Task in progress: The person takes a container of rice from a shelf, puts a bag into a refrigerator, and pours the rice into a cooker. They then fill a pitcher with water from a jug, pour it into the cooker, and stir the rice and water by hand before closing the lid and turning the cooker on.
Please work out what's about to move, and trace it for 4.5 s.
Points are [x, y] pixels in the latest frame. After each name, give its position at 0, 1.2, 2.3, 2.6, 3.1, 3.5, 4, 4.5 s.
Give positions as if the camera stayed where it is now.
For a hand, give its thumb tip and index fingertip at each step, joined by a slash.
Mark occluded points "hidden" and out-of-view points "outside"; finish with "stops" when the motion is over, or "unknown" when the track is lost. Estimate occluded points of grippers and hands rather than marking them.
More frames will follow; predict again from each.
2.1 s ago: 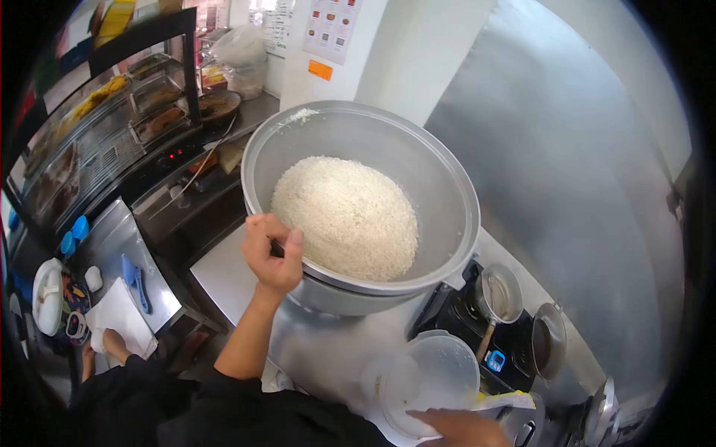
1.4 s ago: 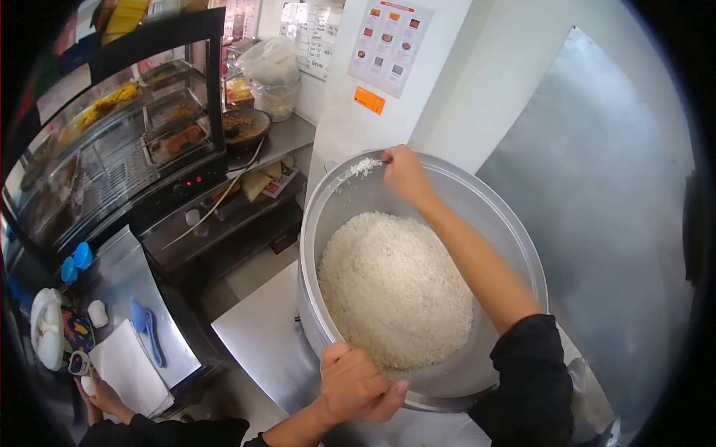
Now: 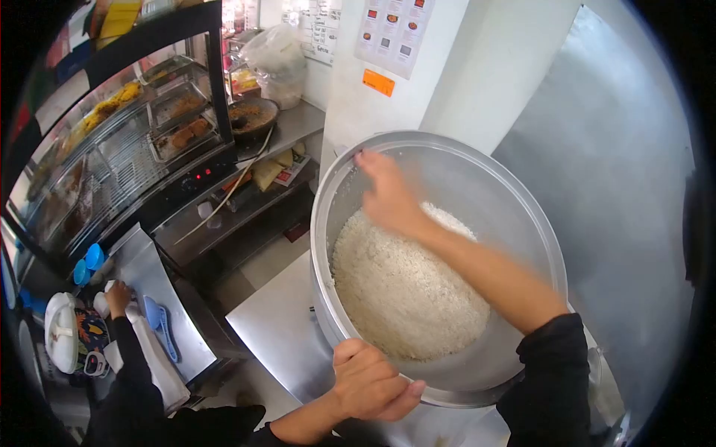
translucent round plastic tub: hidden hidden [482, 442] [482, 442] [482, 442] [486, 443] outside outside
left hand: [415, 379]/[400, 385] [417, 381]/[404, 382] [412, 369]/[401, 385] [416, 369]/[404, 385] [435, 405]/[421, 409] outside/[456, 437] outside unknown
right hand: [376, 182]/[362, 154] [401, 169]/[399, 170] [514, 270]/[508, 250] [526, 288]/[513, 264] outside/[562, 431] outside outside outside

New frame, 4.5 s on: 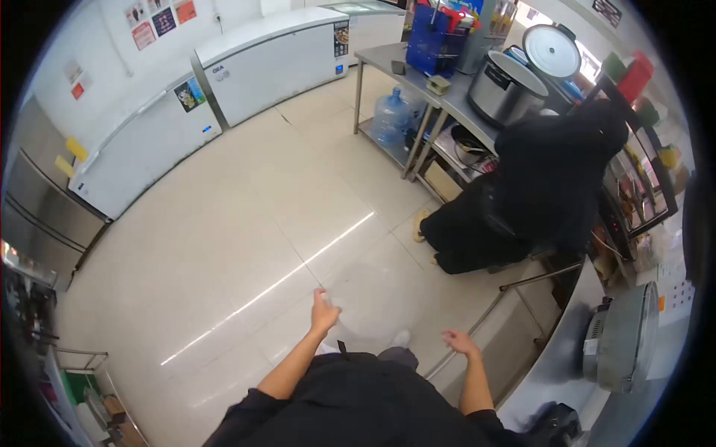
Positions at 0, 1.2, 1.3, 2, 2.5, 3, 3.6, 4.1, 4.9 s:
translucent round plastic tub: [375, 304] [204, 193] [213, 168] [246, 21] [276, 15] [282, 17] [282, 17] hidden hidden
left hand: [340, 308]/[328, 289] [193, 187]/[184, 197] [196, 158]/[187, 166] [229, 14]/[231, 18] [262, 5]/[261, 8] [272, 11]/[269, 15] [346, 36]/[344, 37] [395, 64]/[397, 64] [405, 80]/[409, 81]
right hand: [443, 339]/[442, 335] [254, 121]/[253, 123] [283, 129]/[284, 129] [303, 63]/[305, 66] [319, 69]/[320, 72] [326, 64]/[325, 67] [376, 52]/[377, 55] [409, 76]/[412, 80] [413, 81]/[416, 85]

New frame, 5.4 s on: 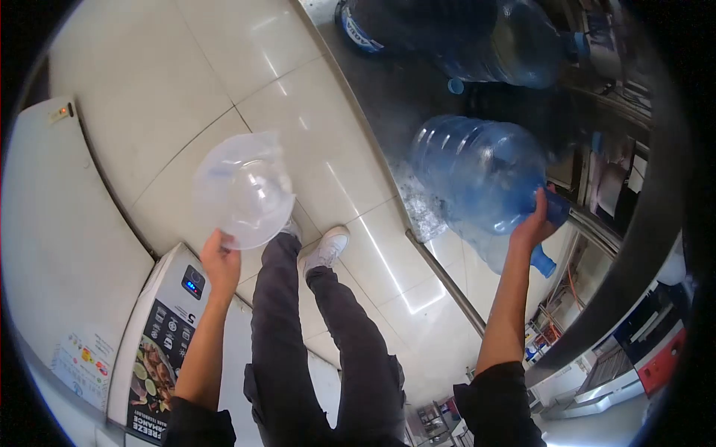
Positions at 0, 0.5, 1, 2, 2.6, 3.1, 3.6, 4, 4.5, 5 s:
clear plastic measuring pitcher: [246, 188] [186, 210] [172, 112] [167, 70] [163, 75] [176, 90] [185, 107] stops
dark blue water jug: [414, 22] [414, 22] outside outside outside [265, 9] [270, 19] [278, 18] stops
left hand: [233, 243]/[229, 241] [188, 273]/[183, 270] [140, 176]/[136, 163] [135, 112]/[130, 102] [127, 121]/[121, 113] [145, 134]/[139, 127] [159, 149]/[150, 143] [164, 146]/[152, 138] stops
right hand: [538, 190]/[547, 188] [532, 212]/[544, 227] outside outside [155, 55]/[149, 46] [164, 81]/[160, 73] [176, 98]/[172, 91] [181, 99]/[178, 95] stops

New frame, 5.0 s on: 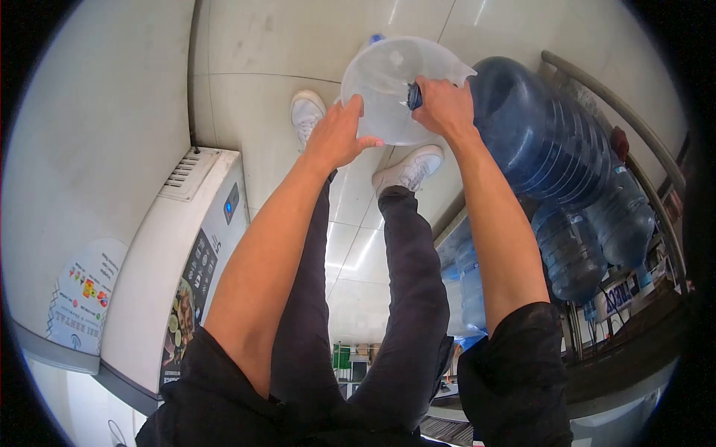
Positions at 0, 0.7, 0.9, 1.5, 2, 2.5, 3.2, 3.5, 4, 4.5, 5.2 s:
left hand: [380, 143]/[359, 113] [379, 144]/[359, 114] [380, 144]/[360, 114] [380, 143]/[359, 113] [381, 145]/[361, 113] [381, 144]/[360, 113] [379, 142]/[361, 114] [374, 137]/[361, 113] [376, 137]/[363, 113] [377, 139]/[364, 112] [380, 126]/[349, 92]

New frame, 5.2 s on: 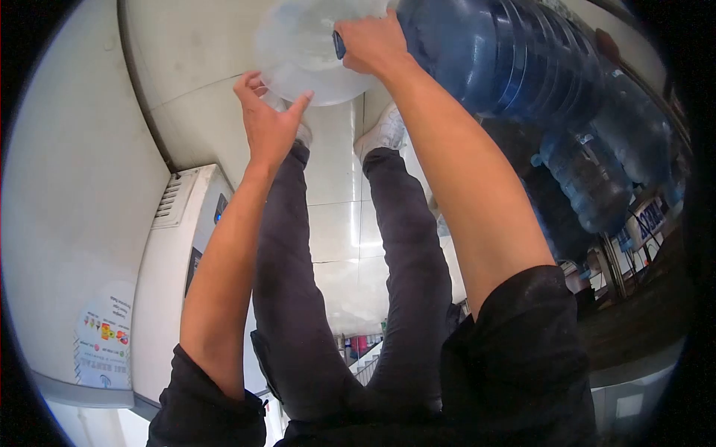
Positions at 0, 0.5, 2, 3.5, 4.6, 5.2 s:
clear plastic measuring pitcher: [319, 48] [317, 49] [321, 56] [472, 71] [363, 339] outside
dark blue water jug: [494, 56] [495, 53] [483, 52] [626, 162] [622, 211] [622, 211]
left hand: [306, 89]/[260, 69] [285, 75]/[274, 57] [281, 77]/[287, 58] [422, 129]/[394, 74] outside/[289, 422] outside
right hand: [359, 51]/[346, 38] [360, 52]/[346, 38] [356, 55]/[343, 31] [635, 190]/[656, 186] [447, 227]/[408, 208] outside

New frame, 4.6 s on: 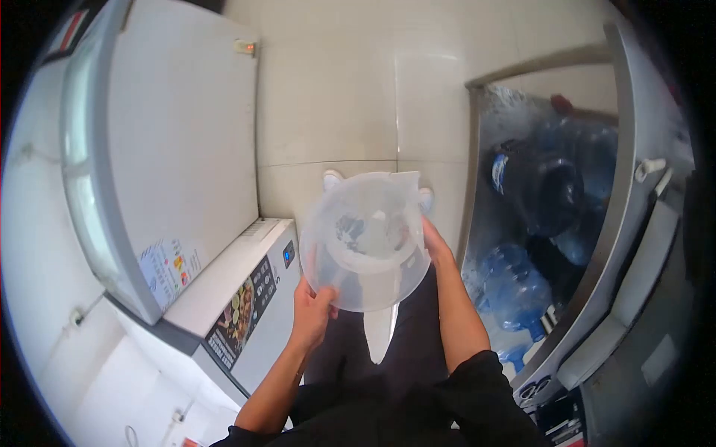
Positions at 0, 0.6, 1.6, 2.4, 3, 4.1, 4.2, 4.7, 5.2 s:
clear plastic measuring pitcher: [365, 240] [230, 395] outside outside outside outside outside outside outside
left hand: [333, 291]/[316, 253] outside/[206, 440] outside outside outside outside outside outside outside
right hand: [412, 207]/[400, 212] [272, 322]/[282, 316] [163, 423]/[170, 413] outside/[170, 438] outside outside outside outside outside/[202, 441]

